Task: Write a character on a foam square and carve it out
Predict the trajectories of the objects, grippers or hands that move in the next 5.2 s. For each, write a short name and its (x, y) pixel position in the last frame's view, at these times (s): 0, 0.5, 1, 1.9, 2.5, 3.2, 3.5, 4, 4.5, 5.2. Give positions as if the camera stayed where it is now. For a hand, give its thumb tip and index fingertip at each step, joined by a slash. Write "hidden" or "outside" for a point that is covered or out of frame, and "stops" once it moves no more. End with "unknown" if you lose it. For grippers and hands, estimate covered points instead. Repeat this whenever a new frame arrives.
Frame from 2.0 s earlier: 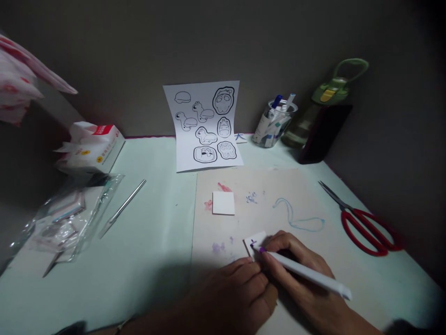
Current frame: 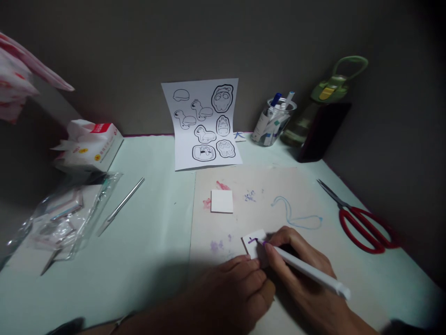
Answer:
white marker with purple tip: (305, 268) (299, 262) (297, 262) (305, 267) (305, 270) (306, 267) (304, 265) (305, 265) (307, 269) (308, 271)
right hand: (268, 245)/(273, 255) (264, 245)/(265, 250) (260, 250)/(260, 246) (266, 248)/(271, 259) (266, 252)/(273, 263) (268, 249)/(272, 259) (266, 247)/(271, 256) (269, 246)/(275, 258) (269, 249)/(278, 262) (269, 252)/(277, 265)

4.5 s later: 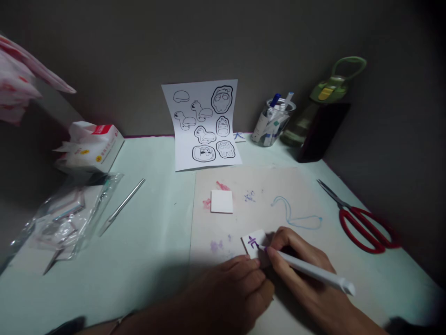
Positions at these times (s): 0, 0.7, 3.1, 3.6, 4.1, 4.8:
white marker with purple tip: (307, 268) (308, 270) (311, 274) stops
left hand: (262, 294)/(271, 282) (262, 295)/(271, 283) (262, 303)/(269, 291) (261, 303)/(268, 290) unknown
right hand: (268, 249)/(277, 262) (268, 251)/(276, 264) (271, 254)/(280, 268) (271, 252)/(279, 266) (271, 256)/(281, 273) (273, 250)/(282, 266)

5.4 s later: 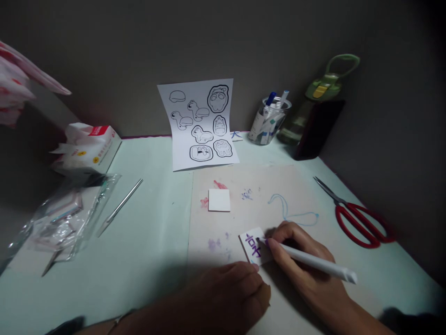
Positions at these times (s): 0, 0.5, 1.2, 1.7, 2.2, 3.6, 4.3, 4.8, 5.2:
white marker with purple tip: (310, 260) (307, 257) (307, 255) (309, 260) (312, 264) (304, 256) (308, 262) (311, 266) (336, 255)
foam square with purple character: (255, 246) (255, 246) (255, 246) (255, 246) (255, 246) (255, 246) (255, 246) (256, 248) (265, 257)
left hand: (257, 302)/(261, 296) (256, 298)/(259, 297) (257, 298)/(261, 296) (256, 299)/(261, 297) (255, 299)/(260, 297) (255, 299)/(263, 295) (255, 301)/(265, 296) (254, 304)/(266, 295) (253, 283)/(263, 248)
right hand: (271, 240)/(277, 251) (270, 237)/(276, 248) (272, 236)/(279, 247) (271, 241)/(279, 254) (275, 243)/(285, 260) (268, 239)/(274, 251) (273, 244)/(283, 260) (274, 248)/(286, 266) (298, 234)/(283, 215)

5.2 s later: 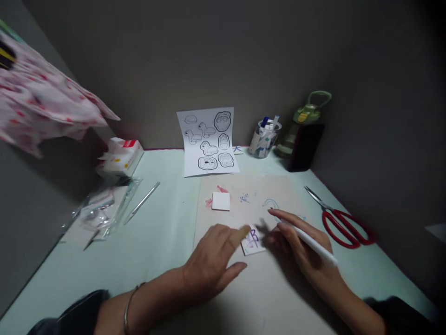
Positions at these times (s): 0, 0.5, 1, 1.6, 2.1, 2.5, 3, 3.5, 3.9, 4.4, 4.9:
white marker with purple tip: (307, 240) (270, 250) (243, 295) (251, 279) (251, 287) (252, 288) (250, 269) (250, 262) stops
foam square with purple character: (253, 240) (242, 248) (207, 283) (205, 271) (211, 283) (214, 281) (221, 266) (224, 260) (224, 258) stops
clear plastic bag of foam pieces: (100, 211) (100, 211) (100, 211) (100, 211) (100, 211) (100, 211) (100, 211) (100, 211) (95, 218) (101, 209) (88, 209)
left hand: (244, 262)/(250, 231) (230, 264)/(223, 218) (193, 306)/(162, 269) (191, 299)/(160, 260) (200, 307)/(172, 266) (204, 301)/(180, 261) (192, 283)/(176, 240) unknown
right hand: (279, 224)/(270, 212) (257, 269)/(250, 231) (217, 321)/(207, 267) (224, 297)/(221, 261) (226, 305)/(218, 260) (229, 300)/(220, 266) (232, 281)/(225, 250) (233, 277)/(226, 246) (236, 271)/(226, 244) (239, 269)/(228, 242) (241, 267)/(228, 242)

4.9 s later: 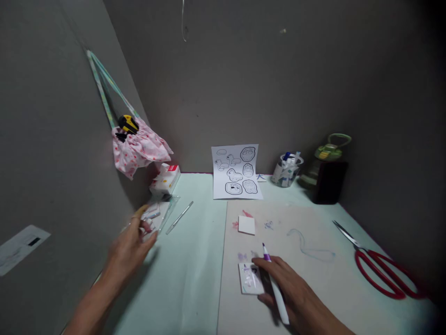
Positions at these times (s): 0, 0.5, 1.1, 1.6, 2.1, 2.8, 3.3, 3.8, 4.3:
white marker with purple tip: (275, 287) (276, 284) (277, 281) (277, 279) (278, 280) (281, 280) (293, 228) (303, 167) (258, 187)
foam square with purple character: (251, 278) (251, 277) (253, 277) (254, 276) (253, 272) (253, 272) stops
blank white foam square: (247, 224) (247, 223) (147, 251) (139, 233) hidden hidden hidden hidden hidden
left hand: (158, 233)/(151, 209) (242, 232)/(242, 201) (147, 255)/(131, 235) (142, 235)/(122, 221) unknown

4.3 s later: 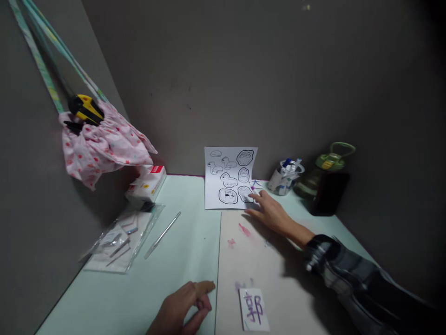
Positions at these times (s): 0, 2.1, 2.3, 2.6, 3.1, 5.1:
white marker with purple tip: (257, 196) (232, 180) (232, 180) (223, 193) (213, 210) (211, 208)
paper sheet with cartoon drawings: (230, 178) (201, 215) (202, 219) (201, 220) (198, 220) (183, 223)
silver craft knife: (163, 234) (163, 234) (158, 240) (141, 257) hidden hidden
red and white tissue pack: (147, 184) (147, 184) (147, 184) (147, 184) (148, 179) (174, 194)
left hand: (199, 307)/(214, 290) (168, 204)/(170, 202) (171, 217)/(171, 212) (144, 251)/(153, 221) (149, 178)/(147, 176) unknown
right hand: (249, 205)/(250, 197) (222, 193)/(224, 186) (222, 193)/(224, 186) (214, 212)/(212, 199) (207, 229)/(205, 215) (202, 226)/(200, 212)

